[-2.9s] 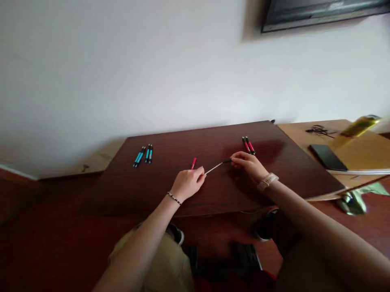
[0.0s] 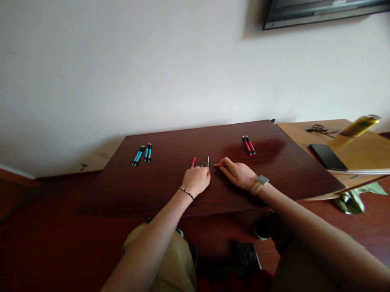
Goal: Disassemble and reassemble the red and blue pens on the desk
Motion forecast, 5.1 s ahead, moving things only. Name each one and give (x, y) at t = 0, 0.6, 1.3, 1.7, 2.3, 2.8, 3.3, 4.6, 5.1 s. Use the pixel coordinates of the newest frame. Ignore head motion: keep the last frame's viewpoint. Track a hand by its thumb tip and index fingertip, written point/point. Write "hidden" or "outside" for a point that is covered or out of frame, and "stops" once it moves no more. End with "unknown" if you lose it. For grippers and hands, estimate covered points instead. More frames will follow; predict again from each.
black pen grip: (217, 172) (217, 172) (206, 176) (207, 173) (212, 169) (215, 166) (214, 168) (214, 167) (218, 164)
left hand: (209, 171)/(206, 176) (206, 173)/(204, 177) (208, 186)/(201, 181) (203, 174)/(202, 181) (210, 161)/(209, 174) (212, 162)/(212, 175) (214, 163)/(212, 175) (216, 168)/(215, 172) (221, 181)/(221, 190)
right hand: (221, 168)/(220, 167) (221, 169)/(220, 168) (213, 174)/(214, 175) (212, 172)/(213, 173) (220, 174)/(217, 172) (222, 165)/(222, 166) (220, 167)/(220, 169) (215, 175)/(212, 163) (220, 169)/(218, 159)

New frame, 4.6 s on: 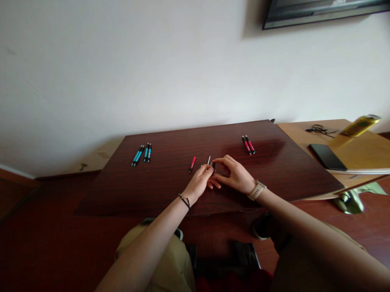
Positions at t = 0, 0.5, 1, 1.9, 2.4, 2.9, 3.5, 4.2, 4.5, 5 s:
left hand: (215, 167)/(214, 172) (220, 181)/(221, 190) (220, 195)/(219, 198) (222, 195)/(220, 198) (225, 195)/(222, 197) (224, 195)/(222, 197) (224, 195)/(222, 197) (209, 169)/(211, 161) (211, 166)/(213, 162) (213, 165)/(214, 162)
right hand: (214, 175)/(212, 163) (220, 169)/(218, 159) (218, 170)/(217, 161) (217, 170)/(216, 159) (215, 169)/(215, 161) (216, 170)/(217, 160) (228, 161)/(226, 159) (225, 165)/(222, 163) stops

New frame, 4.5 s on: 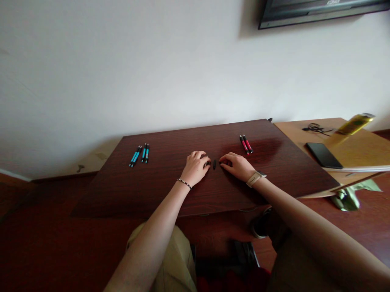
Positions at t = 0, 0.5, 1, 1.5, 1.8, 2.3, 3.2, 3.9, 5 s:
red pen barrel: hidden hidden hidden hidden hidden (188, 163) (187, 154) (209, 162) (206, 162)
left hand: (209, 166)/(210, 162) (211, 165)/(212, 162) (211, 164)/(212, 162) (212, 165)/(213, 162) (209, 167)/(209, 160) (183, 168)/(184, 165) (177, 160)/(177, 161) (196, 161)/(196, 161) (195, 159)/(195, 160)
right hand: (222, 165)/(220, 163) (222, 165)/(220, 163) (222, 164)/(220, 163) (222, 163)/(219, 162) (223, 164)/(220, 159) (228, 167)/(224, 159) (227, 163)/(224, 154) (213, 170)/(212, 168) (216, 165)/(214, 163)

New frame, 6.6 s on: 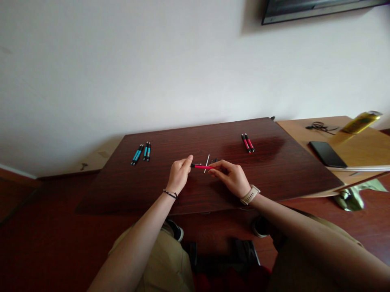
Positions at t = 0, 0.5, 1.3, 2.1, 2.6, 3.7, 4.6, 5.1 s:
red pen barrel: (202, 167) (203, 166) (212, 157) (206, 166) (202, 172) (203, 183) (196, 168) (190, 161)
small white pen click plunger: hidden hidden hidden hidden hidden hidden (201, 185) (195, 191)
left hand: (192, 156)/(185, 171) (184, 154)/(179, 168) (177, 165)/(178, 165) (180, 172)/(182, 168) (179, 171)/(181, 171) (200, 191)/(206, 184) (188, 174)/(190, 173) (187, 170)/(190, 169)
right hand: (211, 171)/(209, 169) (213, 169)/(211, 167) (220, 164)/(219, 164) (216, 170)/(215, 173) (212, 174)/(212, 178) (209, 176)/(207, 177) (211, 175)/(208, 171) (201, 192)/(191, 191)

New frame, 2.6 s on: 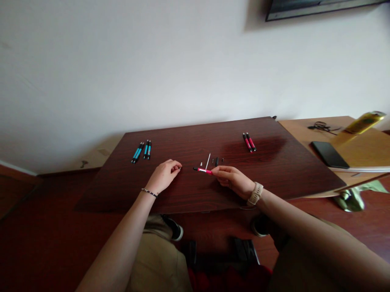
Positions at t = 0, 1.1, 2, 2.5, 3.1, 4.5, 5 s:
red pen barrel: (204, 170) (204, 181) (197, 166) (190, 160) (187, 161) stops
small white pen click plunger: hidden hidden (202, 183) (195, 190) (194, 196) (191, 167) (194, 165)
left hand: (179, 169)/(182, 169) (201, 190)/(207, 183) (189, 172)/(191, 171) (188, 169)/(191, 168) (183, 169)/(186, 167) (189, 169)/(193, 164) (192, 165)/(195, 163)
right hand: (213, 173)/(214, 176) (211, 174)/(208, 176) (212, 173)/(209, 170) (201, 191)/(191, 190) (199, 196)/(193, 198) (204, 157)/(196, 158) (187, 222)/(181, 224)

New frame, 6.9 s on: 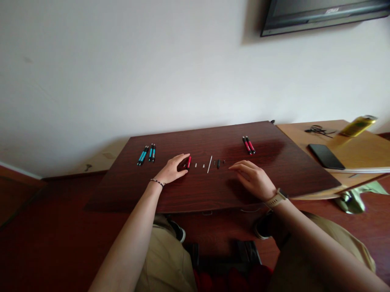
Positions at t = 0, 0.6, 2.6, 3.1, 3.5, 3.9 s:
left hand: (188, 170)/(190, 155) (191, 172)/(193, 156) (226, 248)/(247, 195) (236, 254)/(239, 178) (233, 247)/(245, 182) (226, 200)/(233, 176)
right hand: (238, 173)/(230, 170) (231, 175)/(226, 162) unknown

